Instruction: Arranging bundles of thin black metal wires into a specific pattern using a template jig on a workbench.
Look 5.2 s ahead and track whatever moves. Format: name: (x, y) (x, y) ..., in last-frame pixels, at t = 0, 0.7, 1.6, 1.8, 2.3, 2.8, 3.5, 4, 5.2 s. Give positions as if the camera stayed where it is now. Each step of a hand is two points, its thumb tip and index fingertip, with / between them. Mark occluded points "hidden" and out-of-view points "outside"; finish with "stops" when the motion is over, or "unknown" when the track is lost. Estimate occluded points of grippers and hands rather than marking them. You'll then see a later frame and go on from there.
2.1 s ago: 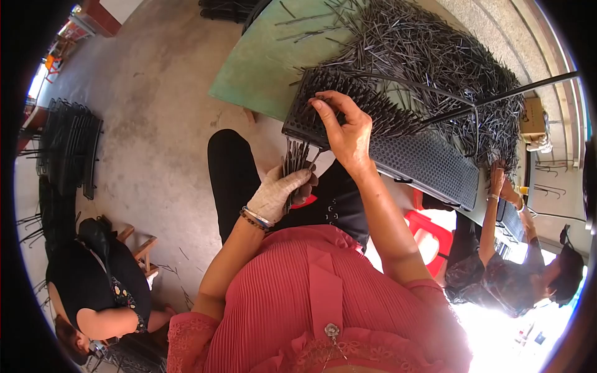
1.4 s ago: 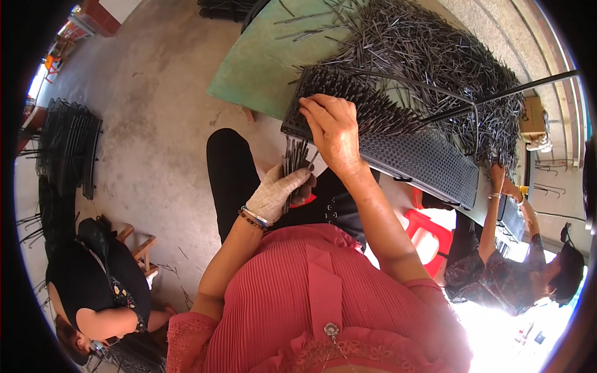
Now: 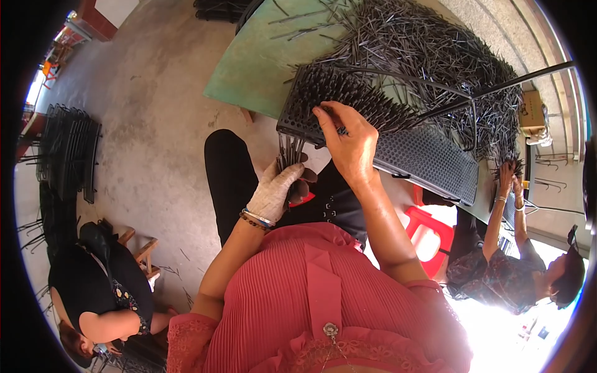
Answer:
bundle of thin black metal wires: (289, 159) (293, 160) (300, 159) (297, 157) (298, 159) (291, 161) (296, 167) (299, 167) (315, 160)
left hand: (298, 164)/(303, 161) (302, 166)/(307, 164) (309, 161)/(318, 163) (310, 160)/(317, 162) (310, 161)/(317, 162) (304, 162)/(309, 160) (309, 172)/(312, 168) (311, 173)/(315, 170) (325, 167)/(329, 166)
right hand: (319, 113)/(326, 105) (313, 119)/(314, 112) (331, 136)/(328, 131) (335, 131)/(333, 126) (329, 137)/(330, 133) (331, 139)/(328, 131) (334, 111)/(333, 99) (325, 125)/(324, 109) (354, 116)/(362, 100)

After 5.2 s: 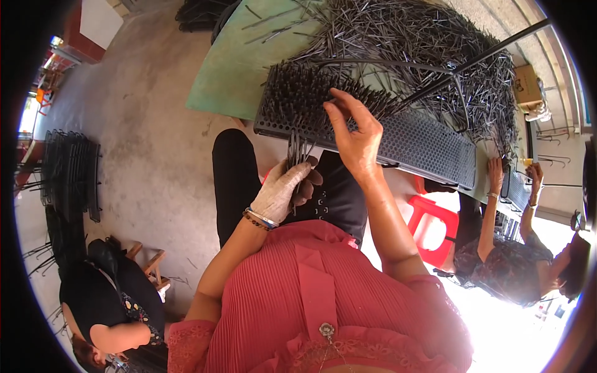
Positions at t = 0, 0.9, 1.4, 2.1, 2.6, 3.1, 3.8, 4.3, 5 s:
bundle of thin black metal wires: (297, 159) (286, 162) (301, 160) (297, 158) (310, 158) (307, 163) stops
left hand: (306, 164)/(313, 163) (297, 165)/(309, 166) (314, 168)/(321, 165) (307, 166)/(316, 170) (321, 166)/(325, 163) (315, 168)/(322, 167) (317, 170)/(323, 167) unknown
right hand: (329, 109)/(334, 92) (312, 121)/(315, 109) (331, 112)/(337, 94) (308, 149)/(312, 138) (367, 117)/(368, 111) (346, 115)/(349, 104) (331, 128)/(331, 116) (327, 121)/(328, 112) (326, 144)/(324, 141)

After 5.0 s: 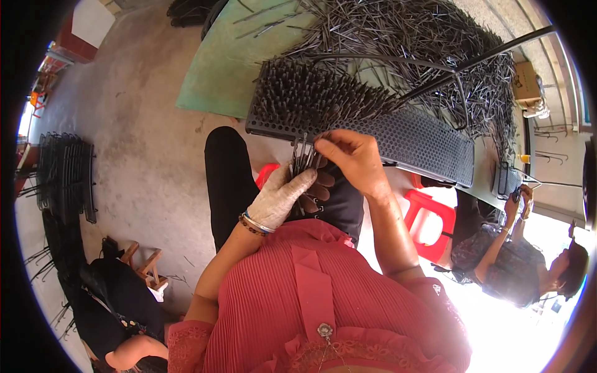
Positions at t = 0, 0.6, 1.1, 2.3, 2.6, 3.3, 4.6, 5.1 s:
bundle of thin black metal wires: (301, 162) (296, 165) (296, 166) (330, 160) (326, 160) (328, 161) (332, 162) (330, 170)
left hand: (313, 169)/(321, 166) (309, 169)/(318, 168) (308, 170)/(317, 168) (339, 165)/(346, 168) (332, 164)/(340, 166) (337, 167)/(343, 169) (338, 167)/(343, 168) (332, 159)/(345, 164)
right hand: (321, 144)/(319, 140) (326, 122)/(329, 112) (316, 124)/(315, 111) (374, 109)/(375, 97) (354, 110)/(354, 98) (345, 119)/(344, 108) (365, 114)/(371, 104) (351, 176)/(355, 161)

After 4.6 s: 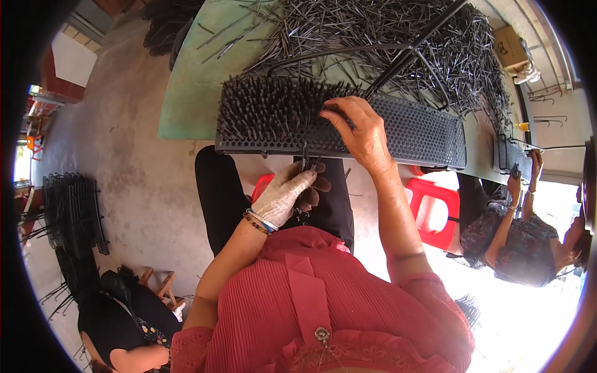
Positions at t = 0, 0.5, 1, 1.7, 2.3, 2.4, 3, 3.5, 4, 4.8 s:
right hand: (328, 114)/(332, 103) (321, 180)/(320, 165) (320, 167)/(320, 162) (338, 111)/(343, 102) (325, 119)/(328, 109) (323, 121)/(326, 110) (329, 117)/(332, 106) (327, 121)/(328, 112) (318, 147)/(320, 140) (343, 104)/(344, 95)

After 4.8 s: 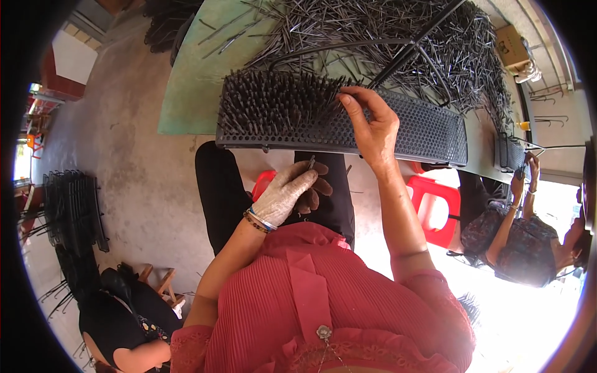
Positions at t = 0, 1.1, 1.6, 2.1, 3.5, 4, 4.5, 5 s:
bundle of thin black metal wires: (311, 166) (313, 168) (313, 170) (312, 170) (311, 164) (318, 104) (318, 105) hidden
left hand: (315, 171)/(323, 173) (317, 174)/(325, 177) (318, 176)/(324, 178) (317, 176)/(325, 178) (313, 170)/(324, 175) (270, 168)/(279, 164) (195, 111)/(186, 98) (201, 108)/(190, 96)
right hand: (344, 98)/(345, 89) (338, 115)/(337, 106) (337, 122)/(337, 113) (340, 117)/(340, 110) (320, 147)/(315, 144) (322, 106)/(322, 97) (323, 106)/(325, 98) (321, 110)/(323, 102)

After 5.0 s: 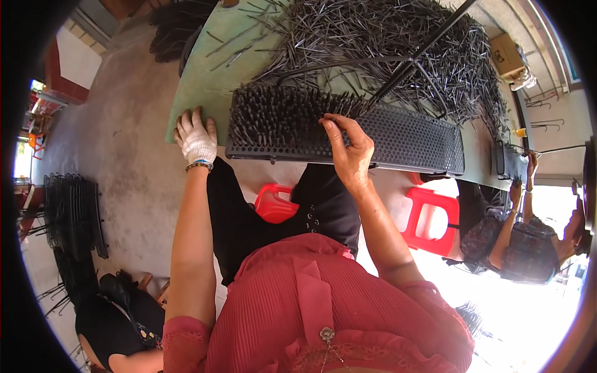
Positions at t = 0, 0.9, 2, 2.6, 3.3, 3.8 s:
black perforated rack with hook handle: (352, 131) (352, 131) (339, 132) (343, 137) stops
heap of loose black metal wires: (384, 47) (384, 47) (384, 47) (392, 51) (385, 61) (383, 60)
left hand: (208, 119)/(197, 107) (207, 118)/(196, 106) (186, 122)/(192, 115) (280, 88)/(287, 40) (283, 23)/(264, 18) (332, 16)/(315, 20)
right hand: (327, 124)/(328, 116) (388, 133)/(393, 122) (443, 151)/(440, 154) (443, 150)/(450, 150) (443, 153)/(445, 153) (444, 155)/(446, 155)

